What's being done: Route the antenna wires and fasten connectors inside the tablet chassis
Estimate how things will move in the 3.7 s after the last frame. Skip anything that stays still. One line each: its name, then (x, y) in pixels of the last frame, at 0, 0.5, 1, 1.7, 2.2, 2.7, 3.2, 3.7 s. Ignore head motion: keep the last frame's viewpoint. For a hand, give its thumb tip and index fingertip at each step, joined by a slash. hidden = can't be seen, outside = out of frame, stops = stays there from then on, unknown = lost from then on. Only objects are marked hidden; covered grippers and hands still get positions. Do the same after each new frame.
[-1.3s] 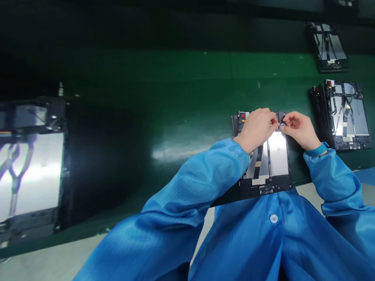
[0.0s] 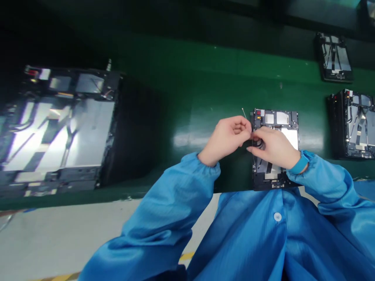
left hand: (251, 135)/(250, 135) (257, 163)/(251, 154) (254, 156)/(247, 151) (255, 151)/(246, 147) (251, 146)/(243, 142) (253, 144)/(248, 136) (256, 129)/(248, 126) (255, 131)/(251, 131)
right hand: (251, 147)/(250, 145) (261, 149)/(259, 155) (256, 137)/(253, 143) (254, 137)/(251, 143) (256, 129)/(252, 133) (257, 126)/(254, 128) (263, 123)/(259, 121) (286, 139)/(293, 118)

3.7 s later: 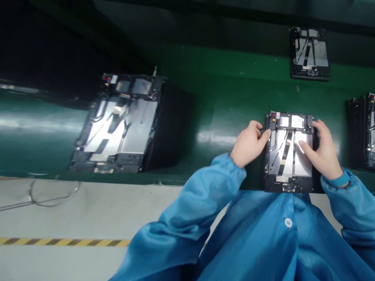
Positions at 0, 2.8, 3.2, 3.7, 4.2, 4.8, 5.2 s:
open tablet chassis: (289, 152) (117, 121) stops
open tablet chassis: (310, 53) (292, 48) (293, 128) (293, 148) stops
left hand: (268, 132)/(264, 131) (288, 57)/(276, 59) (283, 141)/(277, 135) (277, 157)/(277, 157) (278, 156)/(282, 154) (266, 128)/(268, 119) (273, 130)/(276, 128)
right hand: (298, 141)/(308, 120) (290, 126)/(283, 124) (314, 113)/(318, 106) (300, 110)/(299, 112) (292, 104)/(291, 107) (285, 105)/(287, 108) (298, 125)/(297, 126)

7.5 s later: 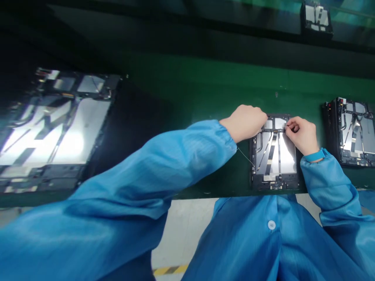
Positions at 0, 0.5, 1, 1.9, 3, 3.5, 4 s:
left hand: (259, 128)/(258, 128) (266, 144)/(267, 139) (263, 144)/(264, 144) (283, 130)/(282, 134) (286, 127)/(285, 130) (253, 122)/(258, 121) (241, 149)/(246, 145)
right hand: (289, 129)/(286, 127) (289, 135)/(286, 134) (289, 137)/(289, 134) (294, 134)/(298, 134) (291, 132)/(294, 128) (302, 124)/(307, 119) (253, 161)/(252, 162)

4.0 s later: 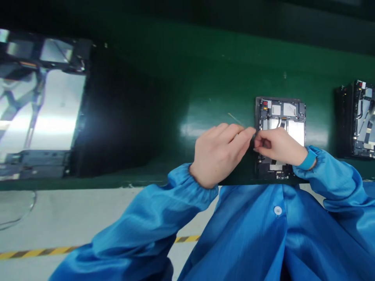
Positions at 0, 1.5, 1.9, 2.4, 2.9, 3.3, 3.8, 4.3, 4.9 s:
open tablet chassis: (281, 140) (281, 140) (281, 140) (281, 140) (281, 140) (281, 140) (281, 140) (282, 141) (278, 131)
left hand: (247, 137)/(251, 132) (259, 146)/(253, 138) (259, 140)/(251, 136) (256, 137)/(251, 130) (255, 133)/(252, 126) (256, 127)/(252, 117) (261, 117)/(252, 112) unknown
right hand: (258, 149)/(257, 150) (259, 132)/(256, 136) (258, 131)/(255, 135) (259, 124)/(257, 126) (258, 121)/(255, 122) (261, 112)/(258, 110) (266, 113)/(262, 111) (292, 118)/(295, 106) (291, 134)/(298, 116)

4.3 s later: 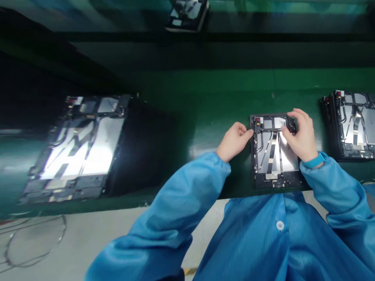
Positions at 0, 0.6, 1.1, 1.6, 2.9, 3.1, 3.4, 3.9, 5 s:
open tablet chassis: (276, 151) (273, 142) (53, 139) (80, 148) stops
open tablet chassis: (357, 124) (357, 124) (357, 124) (357, 124) (267, 158) stops
right hand: (284, 129)/(285, 118) (285, 143)/(290, 127) (285, 149)/(285, 143) (364, 134)/(366, 129) (284, 154)/(290, 136) (272, 123)/(280, 119) (259, 118)/(262, 122) (269, 137)/(266, 141) (266, 151)/(262, 155)

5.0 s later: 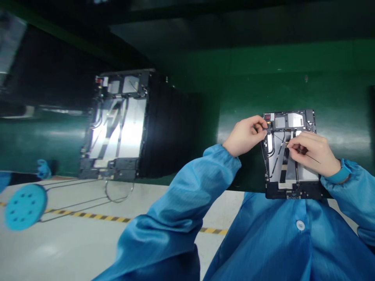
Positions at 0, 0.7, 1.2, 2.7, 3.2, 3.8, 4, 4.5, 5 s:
left hand: (265, 134)/(266, 131) (266, 127)/(264, 133) (281, 136)/(274, 135) (296, 131)/(296, 133) (300, 126)/(300, 131) (303, 122)/(302, 125) stops
right hand: (292, 147)/(288, 150) (299, 141)/(296, 144) (306, 132)/(297, 133) (313, 130)/(317, 128) (314, 131)/(321, 129) (308, 125)/(313, 119) (308, 128)/(311, 121) (306, 129)/(313, 123) (307, 129)/(313, 123)

